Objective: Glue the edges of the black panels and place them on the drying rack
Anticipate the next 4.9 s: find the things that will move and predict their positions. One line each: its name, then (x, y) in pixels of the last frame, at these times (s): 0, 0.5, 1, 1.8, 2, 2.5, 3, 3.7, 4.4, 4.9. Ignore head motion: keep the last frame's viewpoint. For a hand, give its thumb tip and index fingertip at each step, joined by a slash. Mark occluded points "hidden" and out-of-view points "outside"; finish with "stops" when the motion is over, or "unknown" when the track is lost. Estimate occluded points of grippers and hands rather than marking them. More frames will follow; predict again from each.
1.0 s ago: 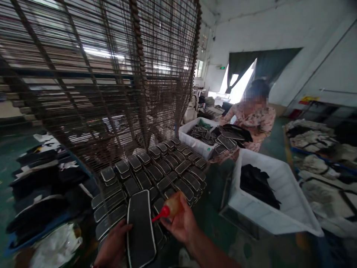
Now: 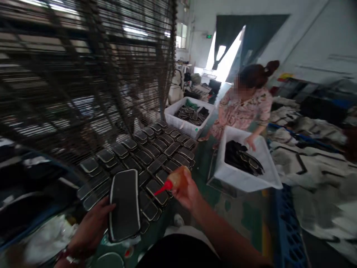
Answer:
amber glue bottle with red nozzle: (177, 179) (167, 149) (137, 158) (132, 163) (133, 163) (136, 160) (141, 154) (133, 176) (119, 205) (126, 189)
black panel with white edging: (125, 204) (110, 242) outside outside outside (71, 258) (71, 250) (72, 257) (66, 251) (69, 238)
left hand: (118, 204)/(120, 196) (98, 241)/(109, 224) outside/(82, 262) outside/(79, 256) outside/(75, 252) (49, 261)/(65, 237) (56, 245)/(63, 229) (61, 237)/(67, 221) (50, 236)/(52, 226) (36, 251)/(48, 230)
right hand: (184, 170)/(176, 172) (172, 141)/(167, 136) (138, 149)/(138, 141) (134, 153)/(135, 151) (134, 153)/(136, 151) (137, 150)/(138, 147) (142, 146)/(143, 141) (135, 169)/(136, 163) (120, 201)/(122, 181) (127, 185)/(129, 171)

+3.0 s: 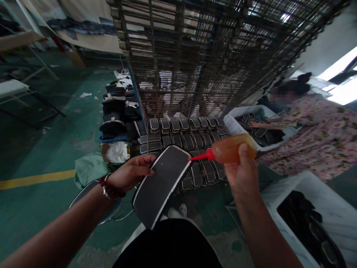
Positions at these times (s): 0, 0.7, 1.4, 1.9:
amber glue bottle with red nozzle: (231, 150) (218, 165) (203, 182) (210, 172)
black panel with white edging: (161, 185) (158, 188) (152, 180) (150, 170)
left hand: (156, 174)/(159, 166) (157, 170)/(159, 162) (150, 163)/(151, 158) (137, 164)/(143, 156)
right hand: (243, 144)/(239, 138) (227, 161)/(223, 155) (212, 183)/(210, 164) (219, 172)/(216, 158)

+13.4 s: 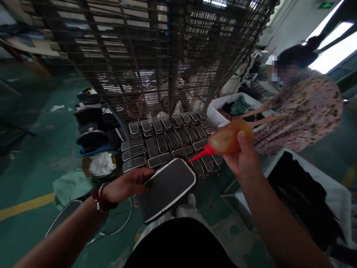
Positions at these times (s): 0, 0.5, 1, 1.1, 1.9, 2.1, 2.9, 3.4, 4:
amber glue bottle with red nozzle: (229, 138) (225, 137) (229, 141) (229, 142) (228, 149) (225, 154) (216, 179) (204, 196) (203, 157)
black panel with white edging: (166, 188) (163, 179) (163, 181) (164, 181) (166, 183) (166, 185) (160, 187) (155, 181) (151, 183)
left hand: (152, 193)/(164, 182) (148, 184)/(160, 173) (149, 185)/(160, 175) (149, 185)/(160, 175) (158, 185)/(166, 172) (158, 184)/(166, 171) (155, 178)/(160, 170) (149, 174)/(156, 165) (147, 179)/(151, 169)
right hand: (241, 132)/(233, 124) (234, 129)/(228, 121) (239, 135)/(232, 128) (239, 136)/(233, 129) (238, 144)/(233, 140) (235, 148)/(229, 142) (225, 185)/(221, 163) (210, 205)/(208, 175) (207, 155)/(205, 148)

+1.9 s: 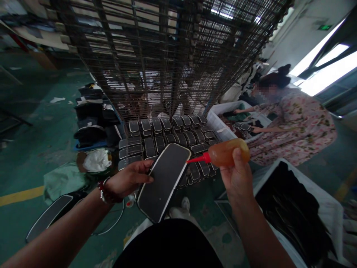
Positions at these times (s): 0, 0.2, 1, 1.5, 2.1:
amber glue bottle with red nozzle: (227, 153) (224, 158) (214, 181) (201, 197) (202, 159)
black panel with white edging: (164, 182) (163, 184) (157, 185) (152, 179) (148, 181)
left hand: (155, 183)/(164, 171) (156, 182)/(164, 169) (153, 177)/(158, 169) (147, 172)/(155, 163) (145, 176)/(149, 167)
right hand: (237, 149)/(232, 144) (234, 152)/(228, 146) (222, 187)/(219, 166) (207, 206)/(206, 176) (206, 157)/(205, 151)

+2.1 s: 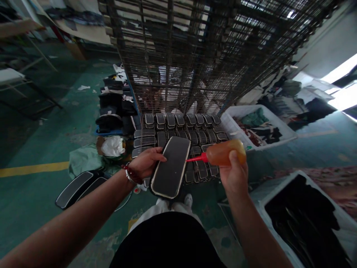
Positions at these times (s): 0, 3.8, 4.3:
amber glue bottle with red nozzle: (224, 153) hidden (242, 183)
black panel with white edging: (171, 167) (232, 118) (227, 115)
left hand: (169, 162)/(172, 154) (224, 125)/(224, 122) unknown

